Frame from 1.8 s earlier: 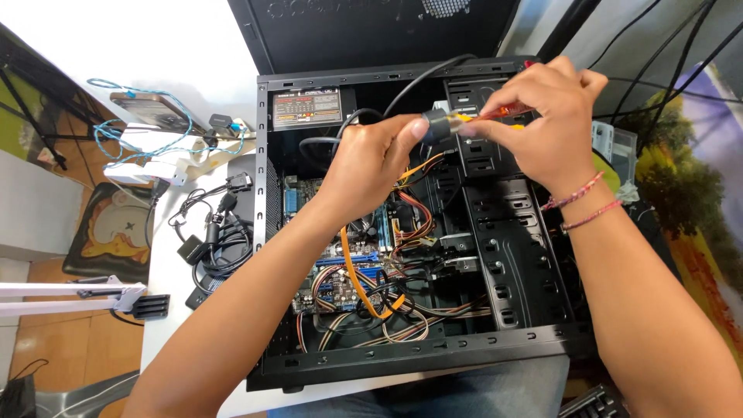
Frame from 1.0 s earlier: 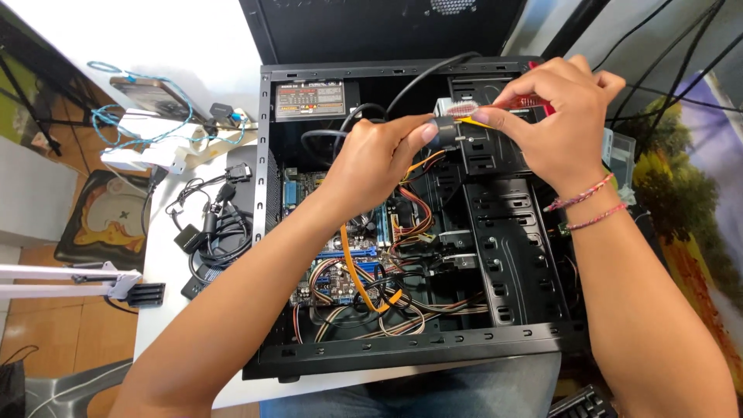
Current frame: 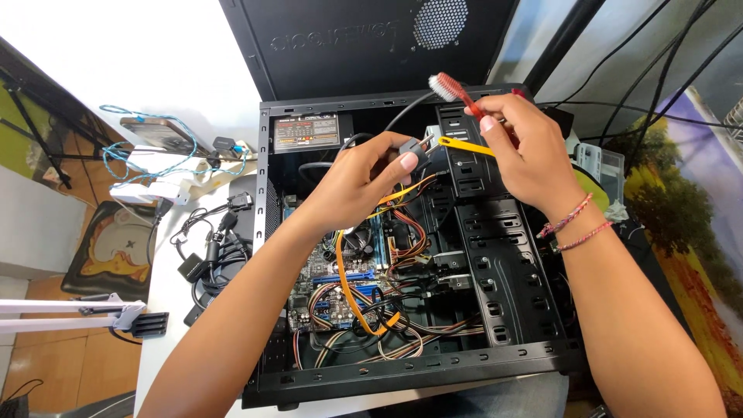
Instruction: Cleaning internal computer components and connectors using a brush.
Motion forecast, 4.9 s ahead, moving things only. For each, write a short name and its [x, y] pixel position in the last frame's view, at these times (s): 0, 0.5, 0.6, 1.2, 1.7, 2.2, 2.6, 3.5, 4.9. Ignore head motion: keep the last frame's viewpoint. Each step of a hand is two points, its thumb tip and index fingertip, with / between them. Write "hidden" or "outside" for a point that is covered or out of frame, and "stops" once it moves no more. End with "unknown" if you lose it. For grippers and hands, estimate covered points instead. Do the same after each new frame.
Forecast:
black power plug with cord: [414, 152] [406, 178] [406, 176] [412, 163] [412, 169] stops
red toothbrush: [471, 106] [469, 118] [470, 116] [474, 141] [461, 156] [468, 155] [459, 163] [469, 156] [462, 158]
left hand: [414, 157]/[416, 150] [387, 180]/[420, 172] [388, 181]/[418, 169] [420, 187]/[407, 145] [418, 189]/[417, 153] [418, 192]/[412, 162] [420, 194]/[416, 161] stops
right hand: [484, 120]/[474, 112] [481, 126]/[473, 117] [484, 124]/[472, 115] [465, 140]/[471, 157] [451, 160]/[454, 162] [459, 163]/[460, 158] [448, 171]/[448, 162] [457, 163]/[457, 156] [450, 169]/[449, 155]

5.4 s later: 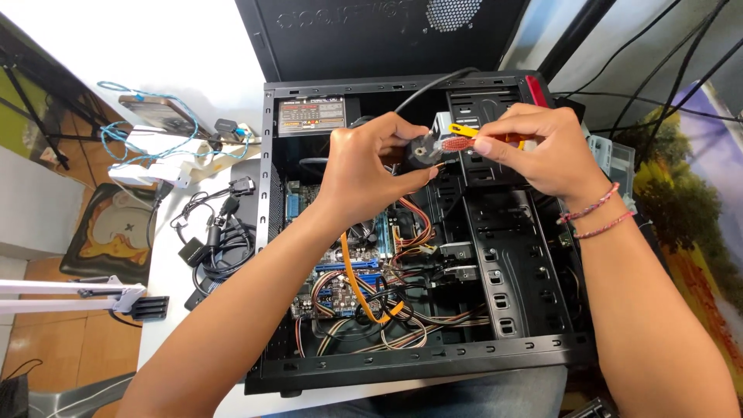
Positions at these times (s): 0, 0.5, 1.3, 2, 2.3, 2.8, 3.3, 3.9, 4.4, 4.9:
red toothbrush: [492, 140] [484, 145] [491, 140] [484, 140] [482, 139] [472, 146] [476, 142] [475, 140] [480, 143] [483, 132]
right hand: [478, 147]/[478, 137] [473, 157]/[474, 137] [479, 149]/[480, 134] [475, 151]/[475, 143] [471, 147]/[470, 141] [470, 144]/[465, 152] [474, 133]/[467, 150] [472, 137]/[468, 146] [471, 148]/[475, 138] [480, 133]/[484, 127]

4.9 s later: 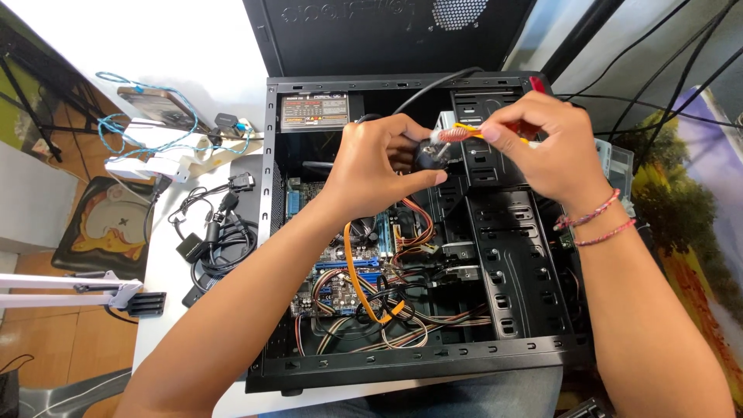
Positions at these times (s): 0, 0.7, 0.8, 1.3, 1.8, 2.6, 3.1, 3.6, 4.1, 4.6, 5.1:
red toothbrush: [488, 131] [478, 139] [477, 141] [482, 138] [486, 142] [481, 141] [479, 140] [480, 147] [480, 138] [498, 107] [472, 110]
yellow-handled paintbrush: [471, 129] [471, 129] [471, 129] [471, 129] [471, 129] [471, 129] [471, 129] [471, 129] [471, 129] [471, 129] [561, 147]
left hand: [440, 175]/[428, 145] [442, 177]/[426, 130] [439, 179]/[422, 112] [439, 178]/[423, 111] [437, 180]/[424, 113] [437, 178]/[432, 99] [438, 178]/[432, 87] [437, 180]/[435, 91] [436, 175]/[423, 86] [430, 184]/[428, 136] [426, 177]/[421, 154]
right hand: [484, 132]/[488, 126] [475, 135]/[478, 158] [473, 139]/[478, 161] [479, 136]/[480, 149] [480, 144]/[484, 138] [475, 141]/[479, 153] [476, 144]/[474, 151] [472, 152]/[470, 149] [478, 143]/[480, 135] [519, 124]/[514, 120] [497, 143]/[501, 136]

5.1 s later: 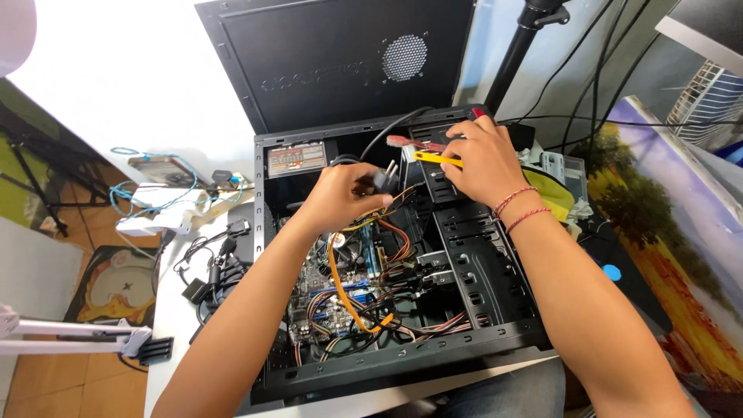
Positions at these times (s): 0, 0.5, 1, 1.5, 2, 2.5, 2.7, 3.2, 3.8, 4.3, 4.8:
black power plug with cord: [385, 181] [380, 177] [382, 182] [381, 188] [377, 190] [378, 190] [375, 189] [382, 189] [388, 187] [390, 187] [396, 193]
yellow-handled paintbrush: [447, 160] [429, 143] [403, 164] [398, 170] [389, 173] [380, 183] [382, 186] [394, 169] [396, 165] [397, 163] [412, 154]
left hand: [388, 202]/[383, 184] [387, 198]/[381, 175] [389, 199]/[381, 183] [389, 209]/[380, 183] [387, 210]/[384, 179] [382, 205]/[378, 161] [384, 204]/[377, 157] [387, 210]/[378, 151] [386, 210]/[380, 154] [386, 209]/[381, 149] [390, 211]/[391, 150]
right hand: [445, 168]/[448, 162] [429, 145]/[440, 149] [412, 165]/[404, 162] [409, 174]/[403, 175] [399, 175]/[397, 175] [388, 185]/[386, 182] [383, 191]/[382, 186] [406, 167]/[404, 168] [399, 163]/[405, 161] [402, 157]/[405, 157] [420, 141]/[417, 150]

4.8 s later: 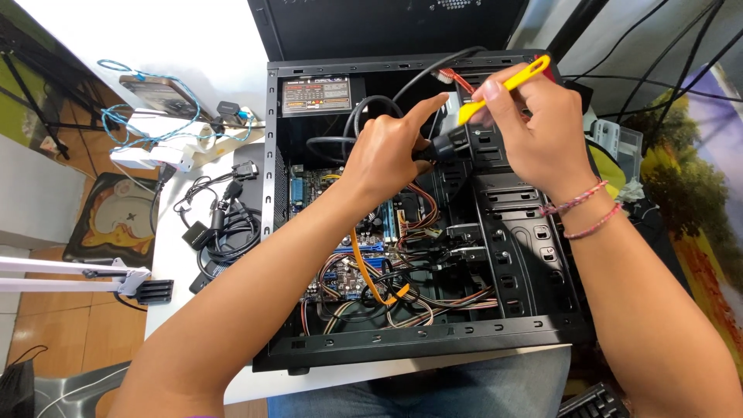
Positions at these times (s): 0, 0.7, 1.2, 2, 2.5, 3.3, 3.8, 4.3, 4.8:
black power plug with cord: [441, 147] [441, 147] [444, 129] [430, 119] [431, 111] [430, 112] [429, 113] [423, 108] [423, 108]
yellow-handled paintbrush: [492, 96] [504, 85] [514, 89] [507, 80] [503, 94] [507, 97] [509, 105] [504, 102] [491, 100]
left hand: [430, 168]/[444, 92] [425, 165]/[445, 92] [444, 160]/[442, 113] [429, 146]/[431, 111] [427, 136]/[423, 96] [425, 133]/[416, 100] [426, 134]/[417, 103] stops
right hand: [490, 83]/[481, 95] [505, 78]/[486, 90] [513, 78]/[500, 85] [518, 87]/[522, 61] [504, 101]/[507, 85] [515, 92]/[499, 88] [516, 99]/[501, 99] [512, 96]/[497, 95] [494, 103]/[484, 92]

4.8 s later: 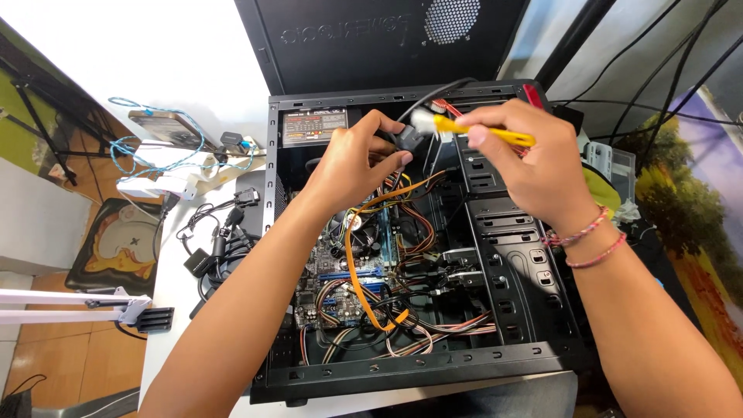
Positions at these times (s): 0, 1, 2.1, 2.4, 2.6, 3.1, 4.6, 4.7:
black power plug with cord: [409, 137] [407, 135] [411, 147] [411, 151] [411, 151] [415, 164] [422, 174] [422, 177]
yellow-handled paintbrush: [471, 130] [469, 135] [472, 139] [470, 139] [465, 140] [463, 142] [477, 134] [470, 148]
left hand: [410, 158]/[397, 133] [405, 147]/[398, 128] [403, 169]/[403, 137] [405, 176]/[403, 139] [406, 177]/[404, 136] [405, 185]/[408, 121] [405, 188]/[421, 109] [404, 188]/[420, 110]
right hand: [474, 133]/[464, 123] [470, 139]/[463, 128] [469, 140]/[466, 133] [469, 138]/[463, 132] [465, 143]/[460, 136] [462, 145]/[457, 139] [490, 122]/[473, 130] [477, 138]/[467, 142]

